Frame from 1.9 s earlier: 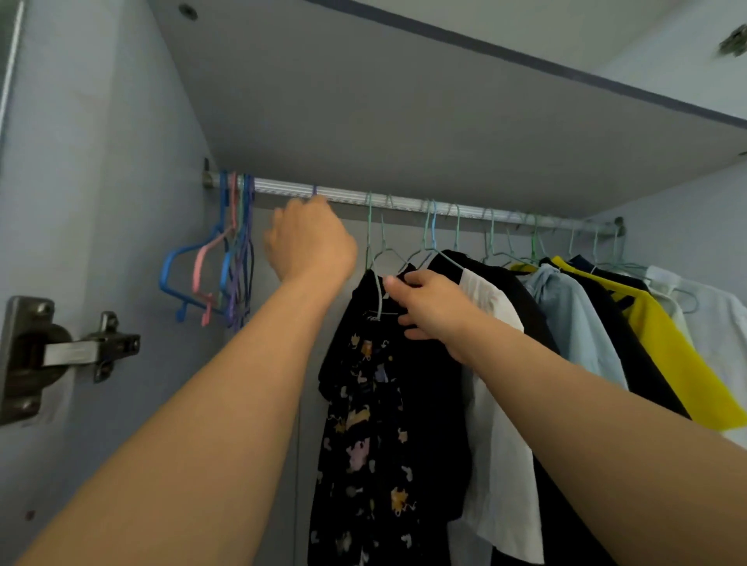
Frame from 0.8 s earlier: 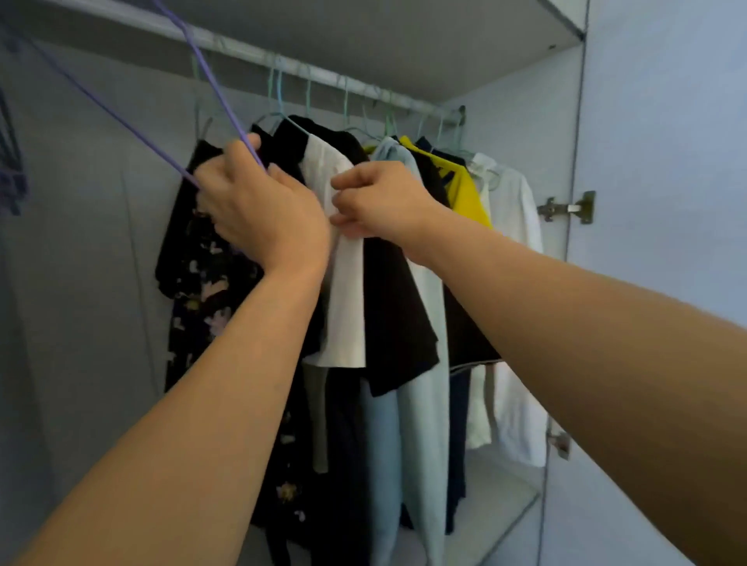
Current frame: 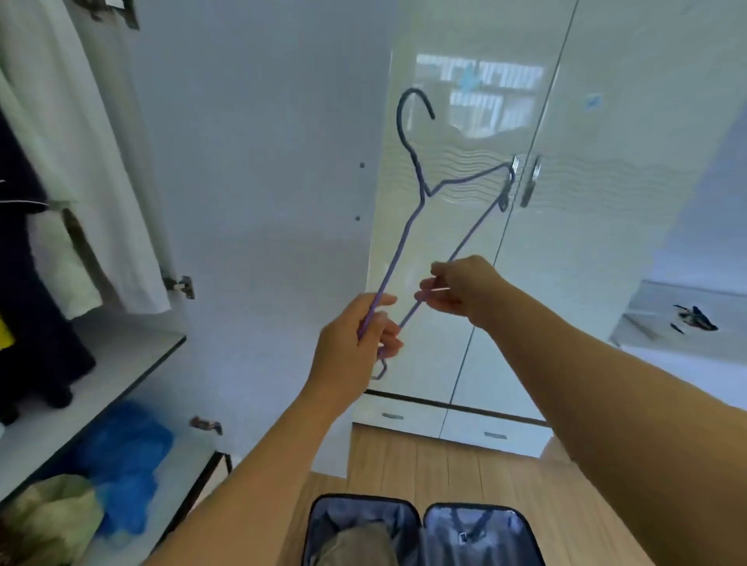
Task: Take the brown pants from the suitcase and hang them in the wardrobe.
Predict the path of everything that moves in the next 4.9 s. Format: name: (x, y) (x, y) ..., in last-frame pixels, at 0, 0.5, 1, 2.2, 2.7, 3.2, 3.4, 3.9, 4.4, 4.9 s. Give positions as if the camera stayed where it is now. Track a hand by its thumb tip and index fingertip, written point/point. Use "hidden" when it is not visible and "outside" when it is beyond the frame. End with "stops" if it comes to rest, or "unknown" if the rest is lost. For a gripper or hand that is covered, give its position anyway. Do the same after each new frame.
purple wire hanger: (434, 233) (455, 431) (428, 545) outside outside stops
brown drawstring pants: (356, 547) (356, 547) (356, 547) outside (385, 556) (401, 557) outside outside outside outside
left hand: (379, 310)/(398, 301) (420, 447)/(428, 443) (407, 552)/(412, 559) outside (372, 510)/(368, 496) (379, 536)/(380, 530) (376, 516)/(381, 509) outside/(396, 522) (384, 537)/(387, 521) (377, 538)/(384, 525)
right hand: (434, 272)/(432, 275) (468, 452)/(464, 454) (428, 564)/(430, 555) outside (412, 524)/(405, 520) (438, 535)/(432, 531) (427, 531)/(425, 533) (403, 544)/(398, 542) outside/(390, 527) (397, 554)/(390, 557)

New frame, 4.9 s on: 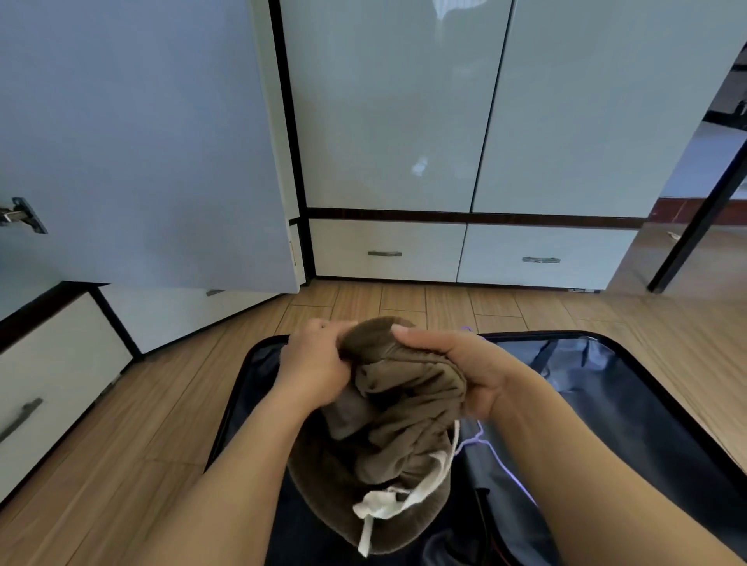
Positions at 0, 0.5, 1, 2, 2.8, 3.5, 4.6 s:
brown drawstring pants: (379, 432) (388, 419) (365, 423) (371, 438) (383, 423) (364, 428) (382, 413)
left hand: (351, 351)/(366, 329) (378, 299)/(389, 319) (367, 323)/(363, 321) (381, 324)/(377, 325) (370, 336)/(372, 342) (344, 319)/(359, 340) (409, 396)/(375, 333)
right hand: (390, 345)/(379, 366) (373, 352)/(385, 337) (413, 358)/(399, 355) (359, 379)/(363, 354) (368, 329)/(400, 316) (358, 375)/(350, 361) (449, 274)/(433, 275)

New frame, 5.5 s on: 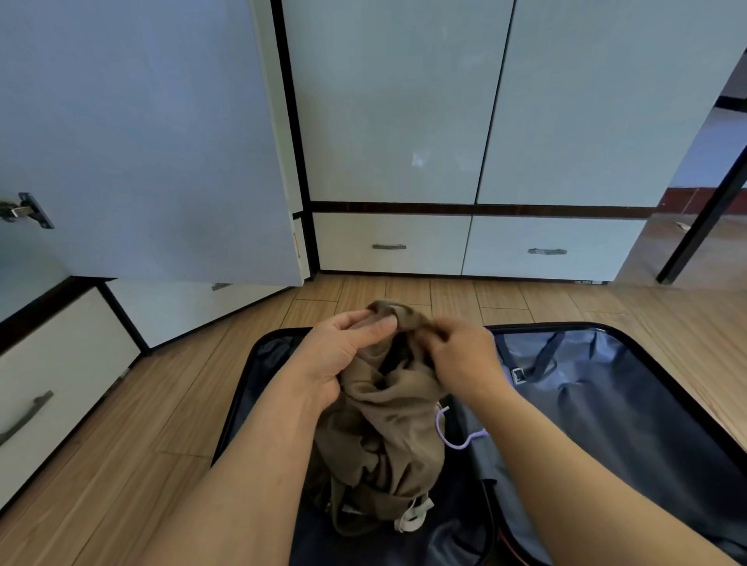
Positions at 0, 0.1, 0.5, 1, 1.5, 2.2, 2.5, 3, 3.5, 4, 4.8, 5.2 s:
brown drawstring pants: (379, 420) (382, 414) (380, 412) (366, 416) (378, 410) (381, 413) (383, 413) (381, 413) (384, 406) (385, 376) (351, 369) (379, 377)
left hand: (398, 328)/(384, 317) (376, 370)/(362, 345) (358, 333)/(380, 329) (347, 299)/(358, 316) (405, 308)/(399, 319) (349, 313)/(372, 309) (435, 316)/(393, 295) (376, 327)/(386, 318) (378, 299)/(400, 301) (351, 317)/(355, 320) (366, 266)/(321, 250) (380, 298)/(377, 298)
right hand: (418, 329)/(410, 340) (454, 311)/(443, 311) (444, 316)/(454, 345) (398, 352)/(392, 361) (427, 287)/(415, 292) (396, 327)/(427, 331) (438, 319)/(418, 312) (418, 318)/(408, 338) (399, 293)/(424, 312) (501, 221)/(492, 222) (400, 334)/(392, 332) (377, 300)/(404, 269)

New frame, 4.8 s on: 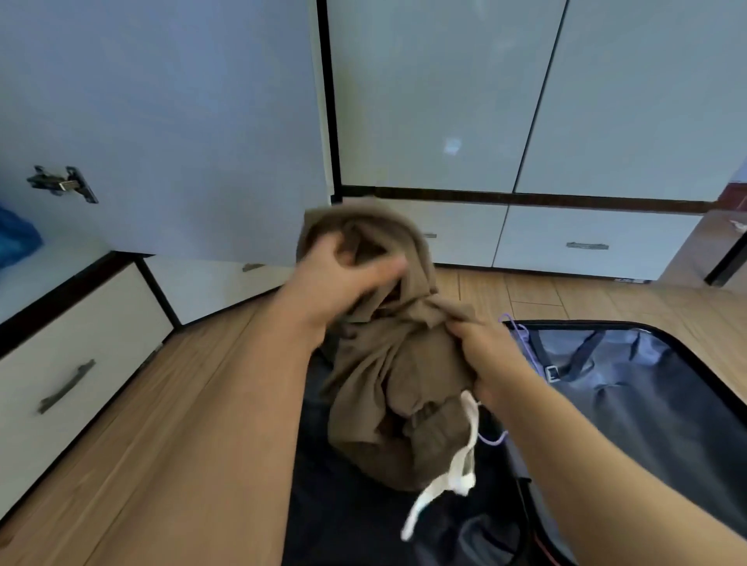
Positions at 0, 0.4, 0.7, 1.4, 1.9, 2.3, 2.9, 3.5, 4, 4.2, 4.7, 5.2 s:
brown drawstring pants: (391, 356) (422, 366) (410, 346) (446, 383) (397, 390) (405, 350) (431, 387) (406, 382) (434, 404) (429, 386) (436, 391) (421, 403)
left hand: (419, 250)/(364, 232) (425, 285)/(420, 284) (407, 262)/(401, 272) (440, 359)/(442, 313) (380, 219)/(392, 243) (340, 195)/(328, 202) (355, 297)/(374, 303) (355, 263)/(373, 257) (431, 332)/(414, 291) (357, 298)/(373, 306) (408, 338)/(407, 334) (392, 260)/(413, 270)
right hand: (440, 324)/(431, 321) (430, 285)/(451, 256) (471, 299)/(458, 302) (475, 283)/(453, 255) (367, 343)/(396, 298) (496, 308)/(477, 304) (513, 289)/(506, 299) (431, 328)/(432, 339) (486, 269)/(473, 276) (478, 238)/(478, 253) (471, 240)/(458, 252) (376, 303)/(385, 292)

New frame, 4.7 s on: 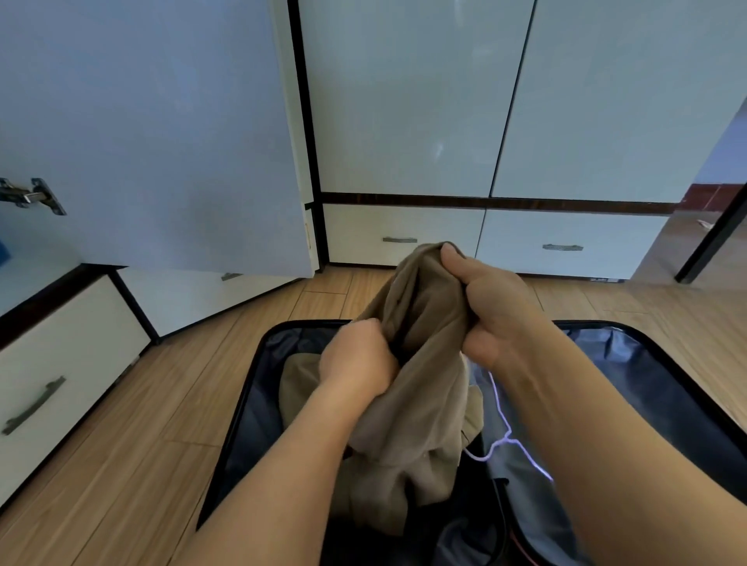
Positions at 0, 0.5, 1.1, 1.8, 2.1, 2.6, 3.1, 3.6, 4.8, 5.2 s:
purple wire hanger: (509, 438) (509, 438) (509, 438) (509, 438) (509, 438) (509, 438) (509, 438) (509, 438) (530, 427) (559, 421)
brown drawstring pants: (409, 397) (391, 409) (394, 406) (393, 408) (401, 403) (401, 410) (404, 397) (407, 399) hidden (379, 454)
left hand: (382, 344)/(381, 340) (362, 268)/(383, 277) (421, 302)/(416, 279) (369, 320)/(393, 293) (400, 307)/(395, 310) (422, 272)/(410, 283) (373, 289)/(395, 287) (384, 268)/(411, 281) unknown
right hand: (437, 246)/(424, 258) (343, 311)/(354, 299) (445, 326)/(434, 285) (401, 331)/(418, 332) (413, 286)/(432, 291) (415, 303)/(422, 319) (462, 287)/(471, 313) (458, 262)/(455, 285) (541, 457)/(537, 409) (514, 441)/(514, 434)

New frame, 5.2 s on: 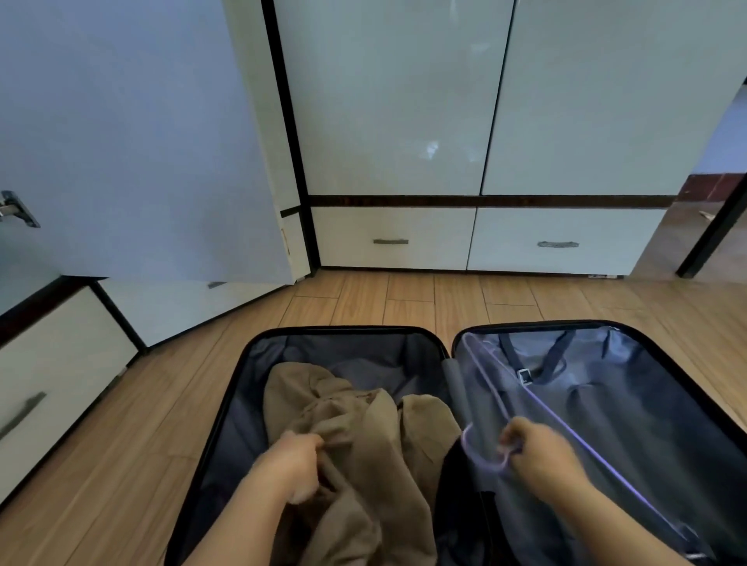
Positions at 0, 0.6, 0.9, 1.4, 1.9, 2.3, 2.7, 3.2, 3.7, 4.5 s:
purple wire hanger: (549, 429) (489, 353) (498, 148) hidden hidden hidden hidden hidden hidden hidden
brown drawstring pants: (362, 467) (379, 407) (374, 218) hidden hidden hidden hidden hidden hidden hidden
left hand: (311, 474)/(323, 425) (352, 337)/(369, 319) (326, 141)/(346, 96) unknown
right hand: (503, 450)/(502, 443) (473, 293)/(456, 319) (448, 128)/(445, 98) unknown

